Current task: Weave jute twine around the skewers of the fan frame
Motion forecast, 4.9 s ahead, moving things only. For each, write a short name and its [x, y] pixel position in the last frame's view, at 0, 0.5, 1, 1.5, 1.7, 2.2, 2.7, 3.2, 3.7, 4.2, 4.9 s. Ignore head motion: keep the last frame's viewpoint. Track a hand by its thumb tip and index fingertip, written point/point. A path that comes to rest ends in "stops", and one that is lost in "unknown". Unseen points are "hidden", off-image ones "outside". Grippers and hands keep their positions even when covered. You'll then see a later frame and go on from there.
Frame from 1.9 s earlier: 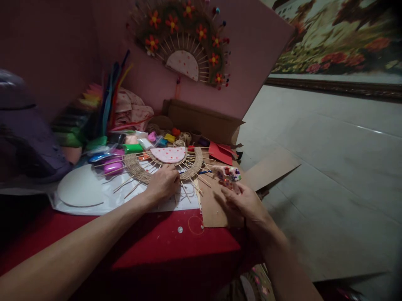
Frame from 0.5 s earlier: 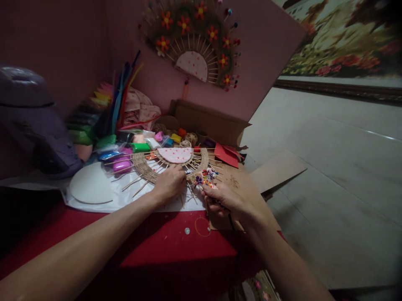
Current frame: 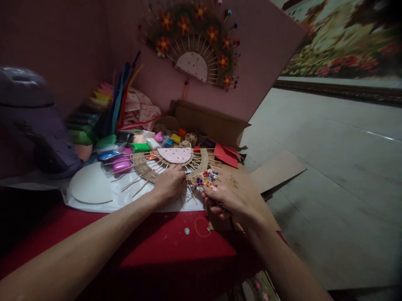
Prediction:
floral patterned hot glue gun: [207, 181] [208, 181] [207, 182] [208, 182] [224, 177] [233, 183] [237, 188] stops
right hand: [201, 190]/[205, 197] [204, 187]/[206, 196] [201, 189]/[203, 196] [203, 188]/[205, 196] [218, 181]/[217, 190] [232, 187]/[238, 186] [198, 182]/[189, 181] stops

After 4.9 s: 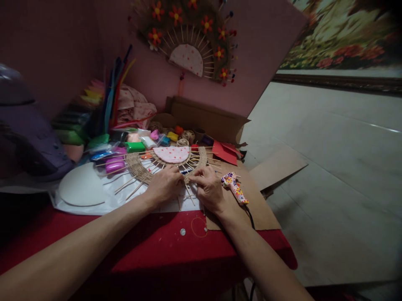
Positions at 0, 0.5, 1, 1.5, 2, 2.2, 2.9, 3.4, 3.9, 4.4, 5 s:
jute twine strand: [185, 178] [189, 177] [193, 184] [190, 178] [156, 178] [156, 178] [154, 151] [164, 159] [170, 174] stops
left hand: [180, 179]/[182, 183] [184, 183]/[188, 186] [193, 196]/[194, 198] [184, 181]/[183, 185] [147, 162]/[149, 161] [150, 162]/[149, 160] [149, 147]/[152, 147] [161, 151]/[162, 153] [158, 169]/[162, 172] [166, 178]/[165, 181] [167, 178]/[164, 181]
right hand: [197, 180]/[186, 181] [207, 172]/[202, 169] [204, 174]/[200, 173] [198, 178]/[196, 178] [198, 178]/[196, 178] [200, 178]/[197, 178] [193, 178]/[190, 174] [194, 179]/[189, 177] [183, 177]/[178, 180] [174, 181]/[172, 179] [175, 179]/[173, 180]

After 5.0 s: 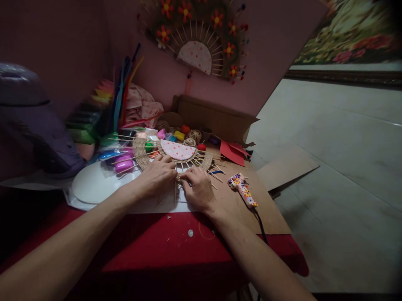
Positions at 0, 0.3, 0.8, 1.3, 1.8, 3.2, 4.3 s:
floral patterned hot glue gun: [242, 188] [242, 188] [242, 188] [242, 188] [242, 188] [220, 179] [191, 184]
right hand: [183, 179]/[180, 179] [180, 181]/[179, 180] [180, 178]/[180, 179] [181, 178]/[180, 180] [179, 178]/[180, 180] [217, 193]/[223, 194] [189, 193]/[194, 199]

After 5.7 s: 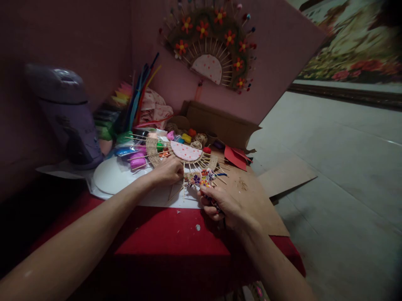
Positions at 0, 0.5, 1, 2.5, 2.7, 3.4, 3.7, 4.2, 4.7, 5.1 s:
floral patterned hot glue gun: [203, 181] [236, 180] [243, 190] stops
jute twine strand: [184, 176] [184, 175] [185, 175] [185, 177] [185, 178] [185, 176] [185, 176] [183, 176] [172, 162] [172, 162]
left hand: [179, 175]/[180, 179] [179, 175]/[181, 178] [178, 175]/[181, 178] [182, 178]/[181, 180] [181, 176]/[181, 178] [177, 174]/[183, 176] [177, 173]/[183, 177] [177, 171]/[183, 173] [168, 152]/[172, 146] [168, 152]/[172, 147]
right hand: [199, 188]/[202, 196] [230, 182]/[234, 183] [213, 180]/[209, 181] [190, 182]/[187, 182] [190, 182]/[186, 183] [192, 180]/[186, 178] [192, 181]/[185, 180] [193, 181]/[184, 182] [192, 181]/[183, 182] [194, 179]/[186, 179]

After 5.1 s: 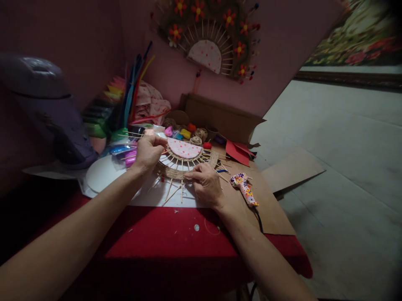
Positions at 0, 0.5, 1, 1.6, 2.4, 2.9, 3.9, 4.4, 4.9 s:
jute twine strand: [168, 159] [179, 163] [182, 172] [183, 173] [189, 173] [187, 175] [195, 176] stops
left hand: [164, 149]/[168, 143] [175, 157]/[178, 158] [180, 168]/[180, 171] [181, 168]/[180, 170] [183, 181]/[185, 176] [173, 182]/[180, 178] [193, 177]/[192, 177] [194, 178]/[191, 179] [193, 177]/[191, 180]
right hand: [193, 177]/[184, 177] [194, 175]/[185, 175] [199, 173]/[188, 171] [206, 169]/[196, 167] [208, 171]/[202, 168] [201, 176]/[197, 179] [204, 178]/[198, 179] [202, 178]/[197, 178] [199, 177]/[198, 179]

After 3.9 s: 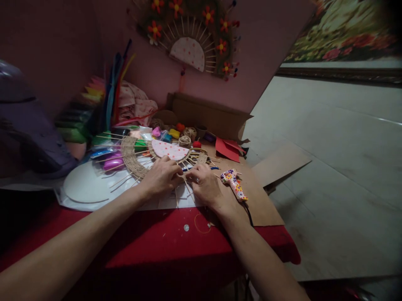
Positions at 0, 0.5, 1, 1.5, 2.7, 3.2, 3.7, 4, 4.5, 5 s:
floral patterned hot glue gun: [234, 183] [234, 183] [234, 183] [234, 183] [230, 178] [234, 173] [206, 177] [199, 177] stops
right hand: [193, 178]/[186, 180] [191, 178]/[186, 178] [188, 177]/[188, 179] [186, 177]/[187, 177] [219, 175]/[227, 170] [235, 175]/[231, 179] [199, 186]/[204, 191] [196, 186]/[201, 192] stops

